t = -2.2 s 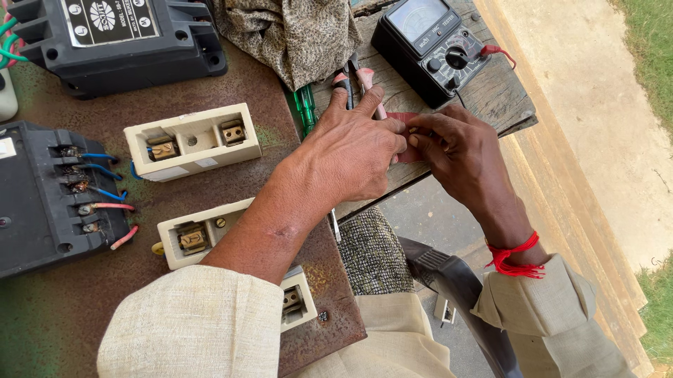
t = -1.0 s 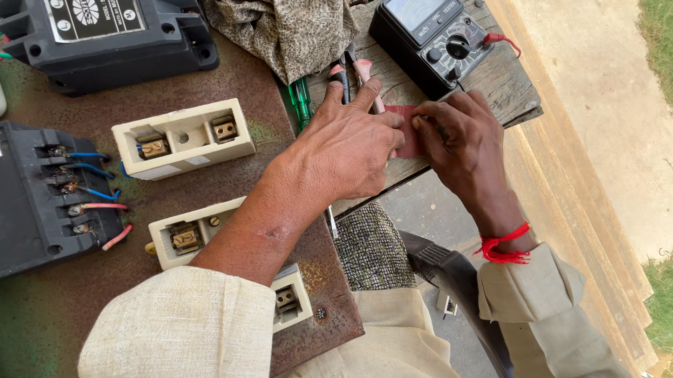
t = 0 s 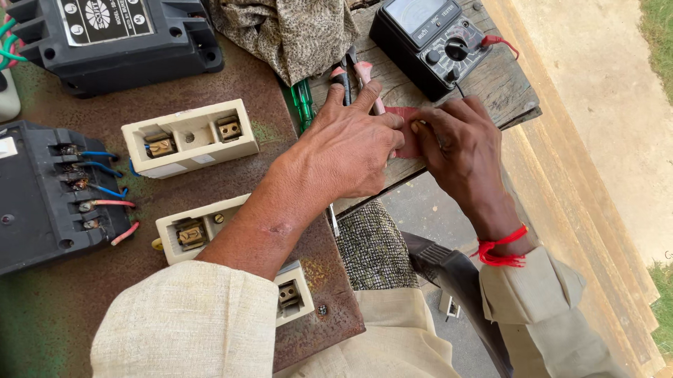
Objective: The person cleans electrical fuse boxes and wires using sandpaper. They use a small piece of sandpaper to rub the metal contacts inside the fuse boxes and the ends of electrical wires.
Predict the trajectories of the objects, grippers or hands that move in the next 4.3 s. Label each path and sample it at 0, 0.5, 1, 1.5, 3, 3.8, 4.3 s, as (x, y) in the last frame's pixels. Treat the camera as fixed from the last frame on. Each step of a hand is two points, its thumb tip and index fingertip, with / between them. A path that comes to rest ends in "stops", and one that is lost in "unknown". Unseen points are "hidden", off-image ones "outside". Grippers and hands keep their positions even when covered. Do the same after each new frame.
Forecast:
small red sandpaper piece: (405, 131) (401, 129) (405, 133) (380, 134) (380, 134) (398, 132) (400, 134)
small metal contact: (415, 146) (412, 142) (416, 151) (359, 151) hidden hidden hidden
small metal contact: hidden hidden hidden hidden (419, 140) (409, 141) (414, 153)
left hand: (370, 168)/(396, 150) (365, 166)/(393, 149) (368, 167)/(392, 155) (348, 68)/(365, 54) (365, 101)/(377, 90) (380, 165)/(392, 152) (377, 160)/(391, 156)
right hand: (417, 133)/(419, 123) (413, 149)/(414, 137) (421, 159)/(422, 148) (362, 160)/(362, 141) (427, 130)/(429, 127) (416, 148)/(413, 136) (417, 157)/(415, 149)

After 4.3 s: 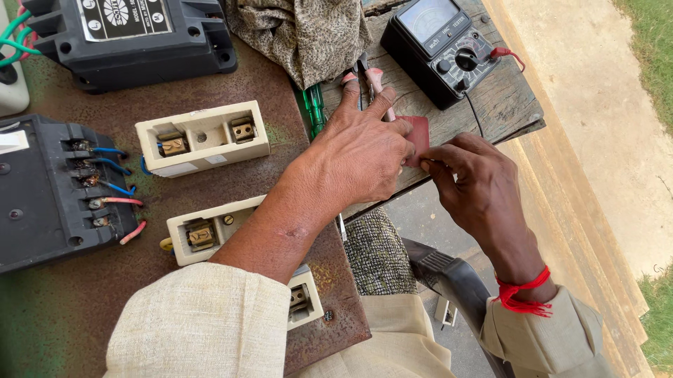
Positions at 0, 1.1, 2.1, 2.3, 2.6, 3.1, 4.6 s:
small metal contact: (423, 159) (423, 151) (418, 155) (417, 156) (414, 157) (412, 139) hidden
left hand: (386, 165)/(400, 161) (383, 164)/(401, 159) (386, 171)/(398, 166) (375, 170)/(398, 163) (381, 167)/(400, 161) (375, 177)/(404, 160) (368, 73)/(380, 70)
right hand: (426, 162)/(424, 155) (429, 155)/(425, 148) (424, 138)/(422, 130) (422, 159)/(419, 151) (418, 160)/(416, 150) (419, 142)/(417, 133) (353, 167)/(349, 150)

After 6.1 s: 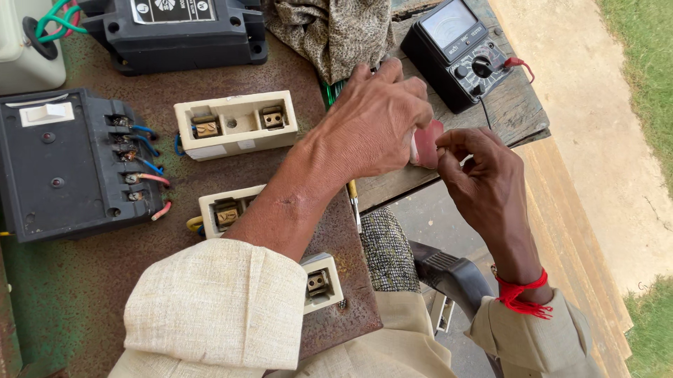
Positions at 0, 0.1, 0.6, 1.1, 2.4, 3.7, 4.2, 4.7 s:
small red sandpaper piece: (428, 144) (430, 144) (433, 138) (435, 142) (436, 140) (437, 140) (439, 143) (420, 127)
small metal contact: (437, 147) (435, 146) hidden hidden hidden (439, 162) (442, 163) (372, 154)
left hand: (400, 130)/(412, 133) (403, 149)/(423, 148) (406, 161)/(414, 153) (403, 161)/(411, 159) (398, 165)/(407, 155) (393, 171)/(401, 157) (394, 171)/(407, 167) (401, 67)/(413, 57)
right hand: (443, 152)/(443, 142) (443, 153)/(440, 142) (435, 148)/(437, 140) (437, 140)/(437, 128) (437, 140)/(442, 131) (442, 161)/(444, 154) (446, 171)/(447, 162) (382, 169)/(380, 153)

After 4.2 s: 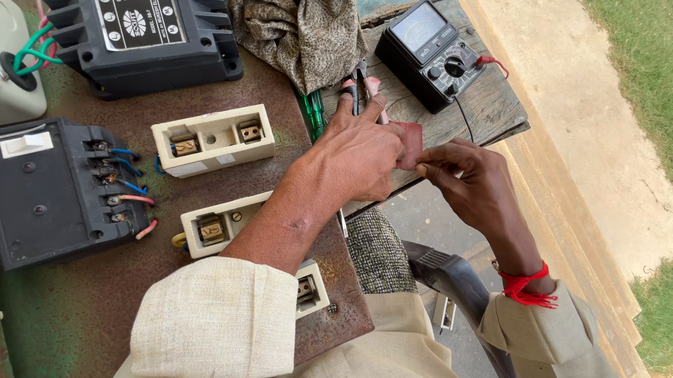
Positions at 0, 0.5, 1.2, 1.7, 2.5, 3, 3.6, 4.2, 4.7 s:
small red sandpaper piece: (409, 145) (383, 132) (383, 132) (383, 132) (403, 135) (403, 136) (405, 142) stops
small metal contact: (419, 163) (346, 160) hidden hidden hidden hidden hidden hidden hidden
small metal contact: hidden hidden hidden (395, 154) (407, 147) (405, 147) (409, 150) (413, 154) (408, 134)
left hand: (371, 175)/(385, 169) (365, 75)/(376, 64) (376, 87)/(386, 74) (377, 102)/(389, 93) (375, 176)/(391, 155) (374, 169)/(381, 159) (373, 174)/(388, 164) (372, 171)/(381, 162) (377, 168)/(386, 162)
right hand: (423, 170)/(423, 161) (357, 175)/(353, 159) (343, 188)/(326, 164) (396, 165)/(395, 147) (412, 155)/(410, 144) (408, 154)/(411, 147) (412, 141)/(414, 131) (415, 156)/(414, 148) (414, 143)/(414, 134)

